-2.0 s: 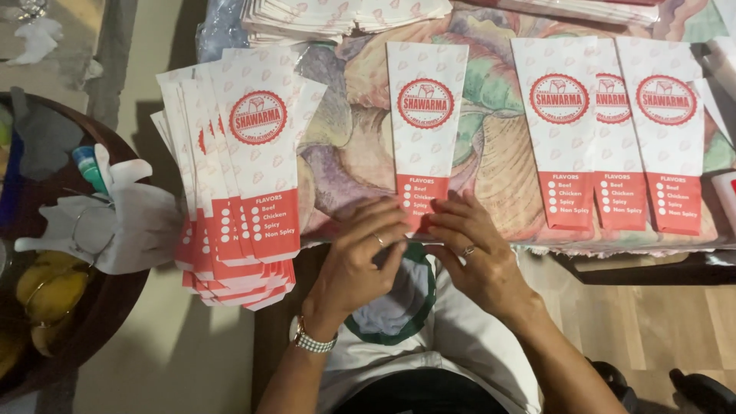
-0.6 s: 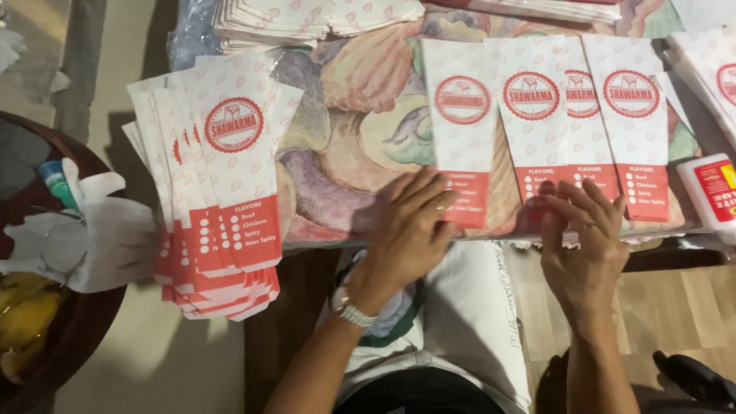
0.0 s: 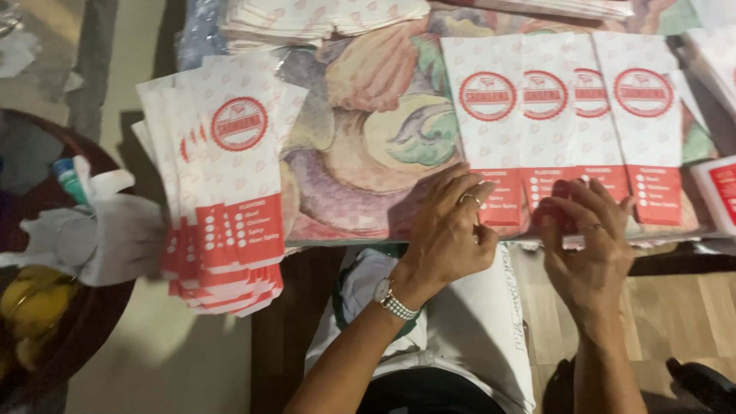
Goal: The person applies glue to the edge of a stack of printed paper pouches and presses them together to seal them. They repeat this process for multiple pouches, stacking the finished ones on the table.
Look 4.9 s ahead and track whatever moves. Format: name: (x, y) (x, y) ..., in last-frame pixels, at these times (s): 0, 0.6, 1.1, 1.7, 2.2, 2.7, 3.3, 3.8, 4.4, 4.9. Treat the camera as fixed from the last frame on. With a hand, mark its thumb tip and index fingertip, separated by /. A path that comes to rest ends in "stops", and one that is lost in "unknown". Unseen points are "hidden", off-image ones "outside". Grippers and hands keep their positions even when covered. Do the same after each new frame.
red and white shawarma pouch: (244, 156) (301, 145) (426, 129) (435, 128) (437, 131) (436, 131) (438, 132) (437, 131) (444, 130) (444, 131)
red and white shawarma pouch: hidden hidden (381, 125) (390, 118) stops
red and white shawarma pouch: hidden (241, 165) (298, 161) stops
left hand: (481, 223)/(490, 181) (304, 216)/(310, 163) (444, 188)/(433, 142) (456, 189)/(437, 139) (460, 195)/(435, 145) (439, 223)/(437, 217) (446, 227)/(438, 228) (432, 224)/(444, 204) (440, 226)/(460, 193) (394, 197)/(406, 167)
right hand: (552, 214)/(551, 201) (532, 209)/(534, 195) (492, 208)/(491, 192) (492, 214)/(487, 201) (513, 208)/(493, 195) (474, 226)/(475, 224) (451, 228)/(457, 231) (482, 220)/(471, 213) (481, 214)/(490, 193) (440, 221)/(437, 195)

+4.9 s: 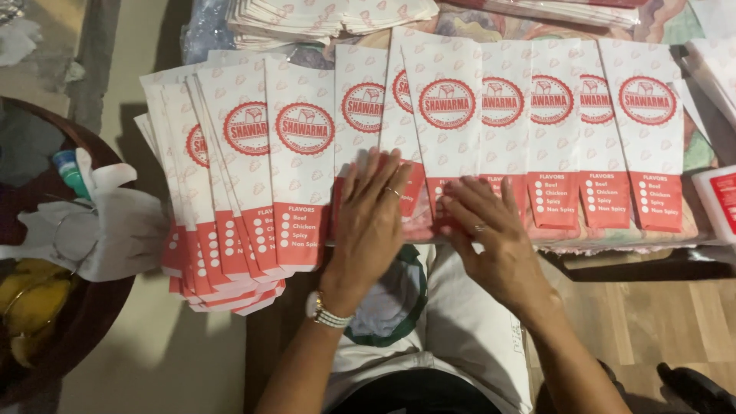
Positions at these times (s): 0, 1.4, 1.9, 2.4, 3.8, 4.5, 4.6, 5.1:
red and white shawarma pouch: (401, 122) (367, 124) (391, 156) (365, 125) (370, 130) (372, 129) (382, 132) (398, 138)
left hand: (397, 200)/(411, 170) (351, 215)/(356, 169) (354, 212)/(353, 163) (362, 192)/(353, 169) (455, 221)/(459, 203) (375, 228)/(389, 181) (391, 230)/(406, 183) (415, 226)/(417, 191)

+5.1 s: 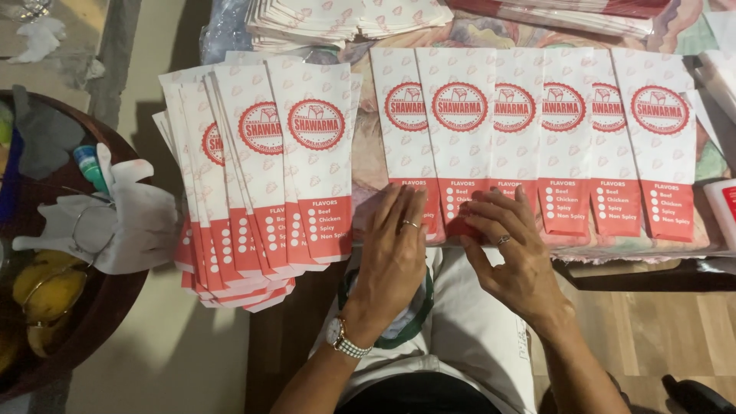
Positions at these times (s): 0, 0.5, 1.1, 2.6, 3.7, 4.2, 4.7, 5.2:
red and white shawarma pouch: hidden hidden hidden (312, 157) (312, 157) (312, 157) (310, 155) (294, 139)
red and white shawarma pouch: (319, 156) (319, 156) (319, 156) (363, 135) (360, 135) (364, 134) (360, 135) (366, 139)
red and white shawarma pouch: (265, 161) (265, 161) (265, 161) (265, 161) (265, 161) (265, 161) (265, 161) (245, 153)
left hand: (423, 225)/(427, 190) (420, 236)/(411, 217) (414, 233)/(413, 222) (383, 200)/(369, 161) (357, 237)/(358, 223) (355, 224)/(355, 219) (295, 209)/(309, 192) (322, 199)/(300, 171)
right hand: (460, 234)/(463, 220) (446, 235)/(447, 223) (424, 229)/(427, 228) (437, 229)/(421, 212) (373, 230)/(373, 228) (379, 224)/(381, 220) (383, 221)/(372, 218) (382, 225)/(362, 216)

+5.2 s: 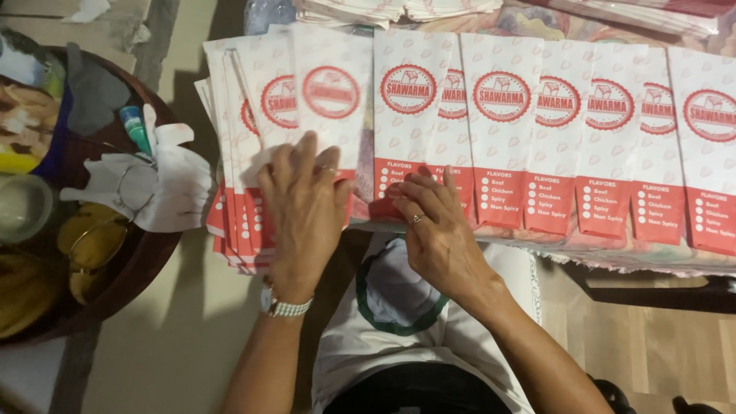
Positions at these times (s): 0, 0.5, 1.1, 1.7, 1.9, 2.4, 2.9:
red and white shawarma pouch: (330, 122) (371, 127) (371, 129) (365, 120) stops
red and white shawarma pouch: (282, 131) (303, 130) (270, 129) stops
left hand: (353, 184)/(333, 154) (317, 189)/(327, 119) (361, 240)/(365, 221) (350, 226)/(354, 205) (350, 224)/(350, 217) (348, 209)/(347, 209) (338, 212)/(349, 209)
right hand: (411, 215)/(392, 204) (412, 215)/(394, 204) (414, 216)/(394, 206) (367, 219)/(361, 213) (354, 217)/(359, 214) (362, 212)/(367, 215) (371, 215)/(371, 210)

